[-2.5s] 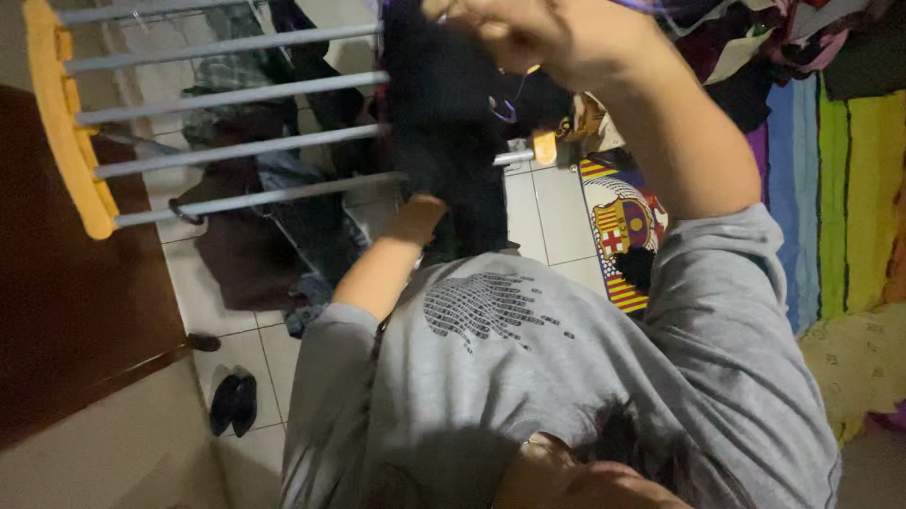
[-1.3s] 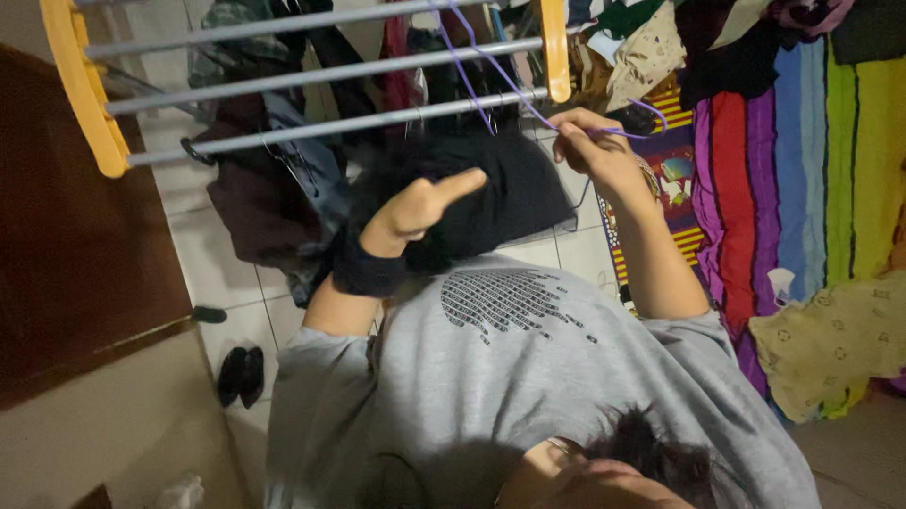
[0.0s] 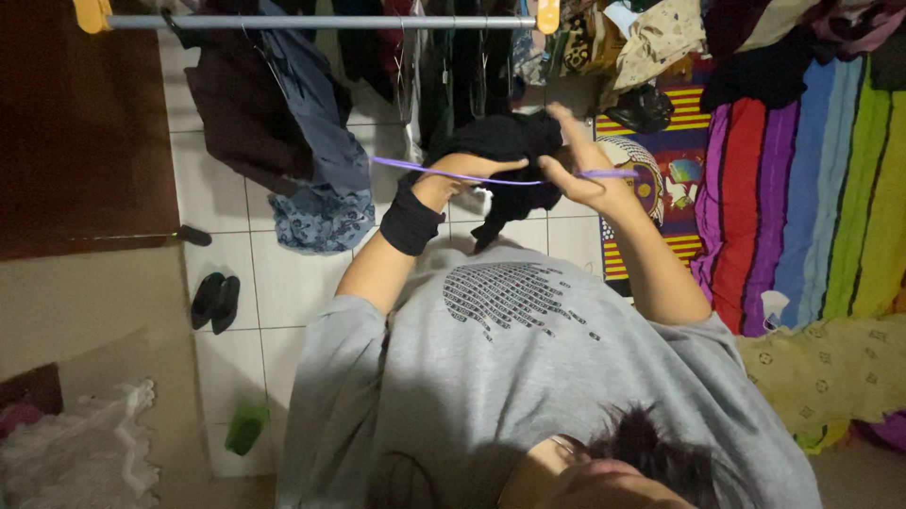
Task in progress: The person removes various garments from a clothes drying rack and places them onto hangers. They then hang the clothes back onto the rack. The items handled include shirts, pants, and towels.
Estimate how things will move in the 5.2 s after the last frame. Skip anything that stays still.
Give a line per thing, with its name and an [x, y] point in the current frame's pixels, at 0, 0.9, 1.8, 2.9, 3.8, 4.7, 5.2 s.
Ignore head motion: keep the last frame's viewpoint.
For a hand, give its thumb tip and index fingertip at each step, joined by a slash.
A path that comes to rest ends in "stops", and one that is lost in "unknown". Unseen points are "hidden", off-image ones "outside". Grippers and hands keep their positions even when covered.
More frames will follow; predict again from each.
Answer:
black garment: [495, 163] [499, 175] [483, 161] [475, 157] [487, 164] [569, 119] [560, 93]
purple hanger: [503, 178] [499, 156] [509, 123] [444, 141] [443, 164] [441, 151] [432, 143]
left hand: [527, 164]/[529, 160] [402, 186]/[401, 152] [460, 145]/[476, 131] [448, 122]/[467, 104] [445, 140]/[460, 138] [431, 158]/[445, 158] [443, 147]/[457, 124]
right hand: [546, 164]/[553, 134] [553, 150]/[557, 160] [563, 125]/[573, 140] [514, 138]/[507, 132] [514, 158]/[515, 153] [668, 40]/[654, 38] unknown

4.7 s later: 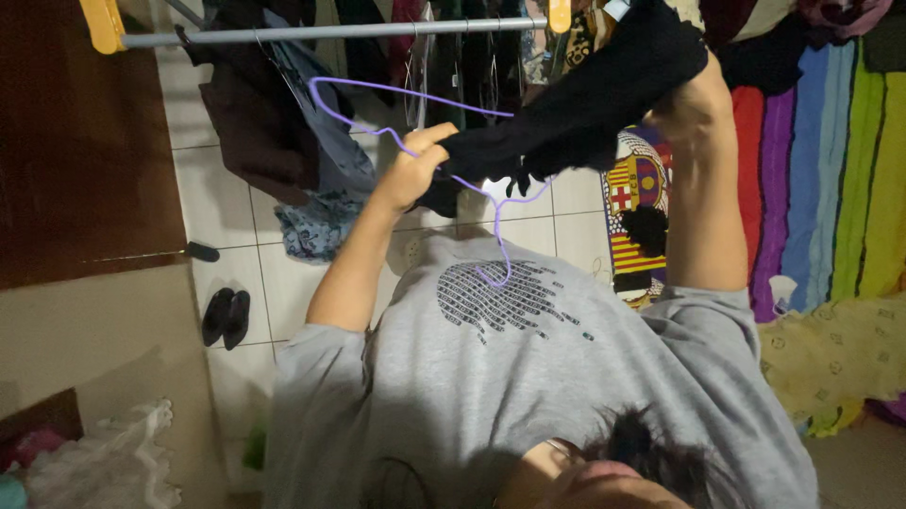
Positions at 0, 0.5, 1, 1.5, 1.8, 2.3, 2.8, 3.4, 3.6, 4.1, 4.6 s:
black garment: [580, 110] [568, 85] [501, 103] [474, 149] [493, 138] [516, 130] [511, 110] [433, 130] [399, 145] [363, 147] [362, 131]
purple hanger: [453, 148] [441, 141] [430, 147] [473, 115] [519, 54] [558, 43] [531, 56] [428, 92] [390, 108] [366, 117] [349, 109]
left hand: [444, 156]/[457, 155] [451, 144]/[465, 120] [411, 104]/[438, 82] [408, 77]/[419, 73] [417, 146]/[428, 111] [435, 127]/[423, 113] [505, 125]/[498, 126] [477, 186]/[466, 179] [440, 192]/[437, 197] [383, 160]/[392, 170] [365, 159]/[374, 164]

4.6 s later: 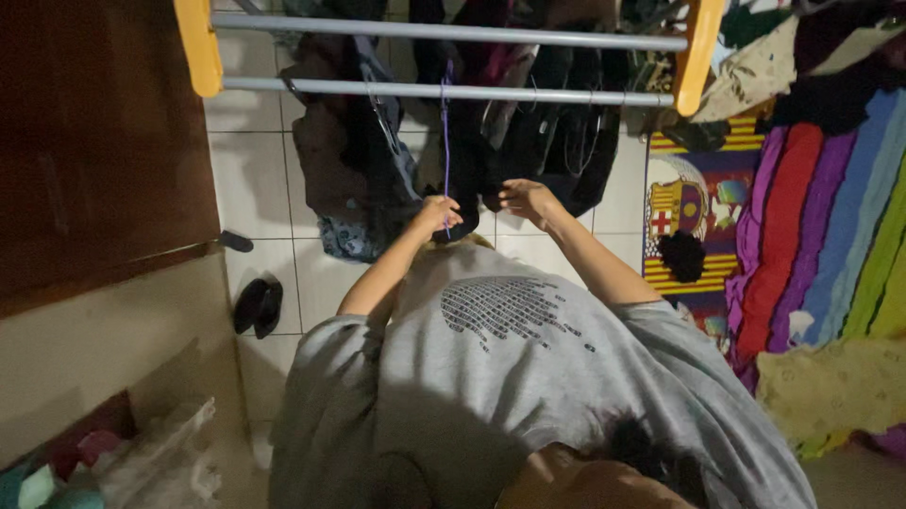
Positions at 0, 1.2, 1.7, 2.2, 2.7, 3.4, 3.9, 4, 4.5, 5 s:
black garment: [456, 170] [447, 174] [436, 154] [433, 153] [434, 146] [458, 135] stops
purple hanger: [446, 148] [432, 160] [435, 162] [434, 153] [440, 141] [454, 140] [451, 129] stops
dark green garment: [545, 141] [545, 141] [545, 141] [545, 141] [545, 141] [545, 141] [545, 141] [545, 141] [552, 152] [548, 209]
left hand: [456, 197]/[462, 202] [437, 208]/[446, 209] [442, 209]/[452, 213] [450, 194]/[461, 195] [446, 181]/[442, 163] [468, 149]/[459, 132] [461, 166]/[453, 148] [459, 171]/[453, 154] [461, 186]/[461, 174] [522, 187]/[519, 158]
right hand: [511, 183]/[502, 182] [470, 176]/[470, 150] [448, 196]/[443, 199] [442, 181]/[436, 182] [443, 176]/[442, 181] [546, 174]/[556, 158] [512, 145]/[524, 120] [506, 143]/[509, 121] [557, 134]/[568, 117] [582, 185]/[575, 204]

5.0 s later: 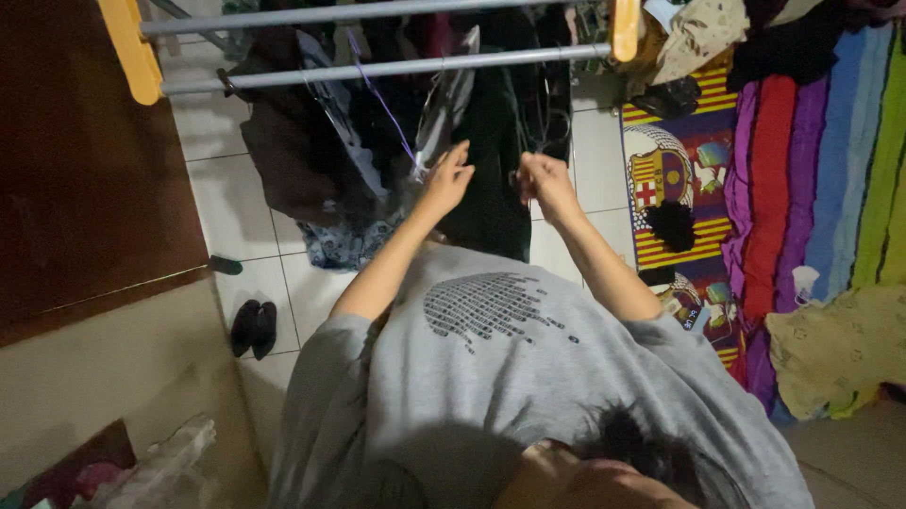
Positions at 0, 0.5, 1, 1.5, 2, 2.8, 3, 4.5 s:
dark green garment: [493, 184] [514, 205] [553, 207] [573, 222] [696, 180] [689, 10] stops
silver wire hanger: [517, 134] [574, 216] [635, 226] [684, 212] [881, 220] hidden hidden outside
cream patterned garment: [701, 35] [701, 35] [701, 35] [701, 35] [701, 35] [701, 35] [701, 35] outside
left hand: [472, 167]/[465, 138] [513, 174]/[529, 146] [496, 164]/[499, 154] [593, 226]/[609, 218] [553, 163]/[568, 150] [577, 60]/[583, 57] [600, 52]/[606, 47] [672, 13]/outside
right hand: [525, 155]/[522, 176] [577, 221]/[574, 242] [649, 230]/[633, 240] [669, 224]/[659, 202] [837, 163]/[814, 170] outside outside outside

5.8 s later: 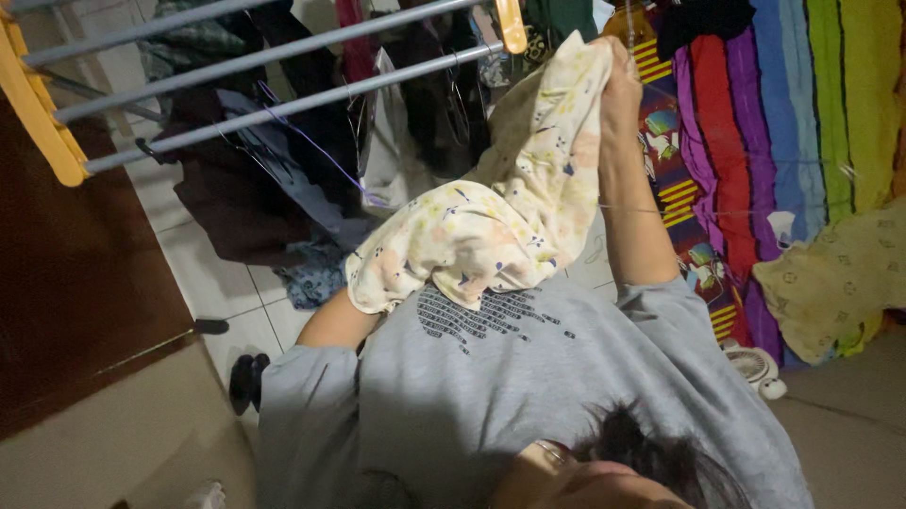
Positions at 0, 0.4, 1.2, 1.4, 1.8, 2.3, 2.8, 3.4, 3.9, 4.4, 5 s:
silver wire hanger: [708, 170] [751, 170] [747, 160] [682, 167] [618, 182] [597, 161] [601, 146] [582, 129] [533, 151] [538, 174] [473, 155]
cream patterned garment: [495, 205] [550, 186] [517, 179] [496, 184] [486, 200] [495, 196] [485, 165] [460, 165] [398, 196] [390, 198] [413, 206]
left hand: [444, 217]/[450, 168] [449, 167]/[439, 113] [483, 151]/[502, 125] [490, 152]/[514, 128] [437, 159]/[452, 137] [463, 230]/[440, 181] [430, 222]/[417, 183] [323, 175]/[348, 172] [357, 156]/[380, 153] [373, 156]/[390, 148] [430, 173]/[428, 161]
right hand: [607, 45]/[595, 55] [654, 108]/[642, 130] [692, 127]/[671, 119] [621, 143]/[595, 117] [536, 174]/[521, 169] [497, 143]/[472, 145] [502, 93]/[467, 102] [554, 105]/[547, 114] [564, 158]/[559, 152] [585, 171]/[589, 182] [485, 158]/[488, 150]

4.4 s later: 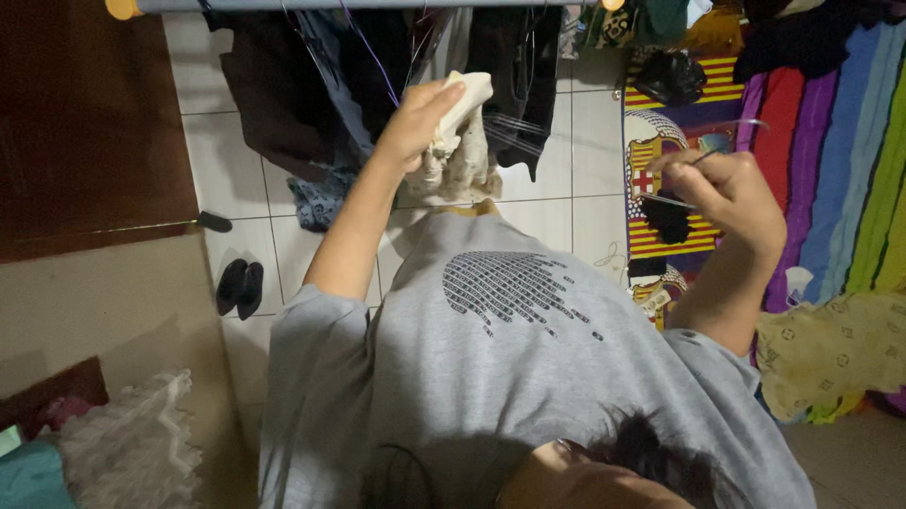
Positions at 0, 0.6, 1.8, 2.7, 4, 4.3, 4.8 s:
silver wire hanger: [623, 156] [582, 111] [510, 80] [498, 102] [565, 113] [574, 106] [633, 30]
cream patterned garment: [456, 141] [481, 155] [496, 149] [502, 164] [526, 158] [537, 152] [572, 115]
left hand: [463, 89]/[479, 87] [520, 121]/[518, 109] [417, 113]/[435, 107] [410, 132]/[425, 126] [431, 128]/[403, 51] [392, 91]/[398, 84] [455, 161]/[455, 133]
right hand: [674, 164]/[672, 178] [594, 117]/[598, 110] [593, 157]/[586, 145] [602, 141]/[592, 135] [642, 149]/[640, 142] [660, 147]/[658, 148] [780, 114]/[770, 111]

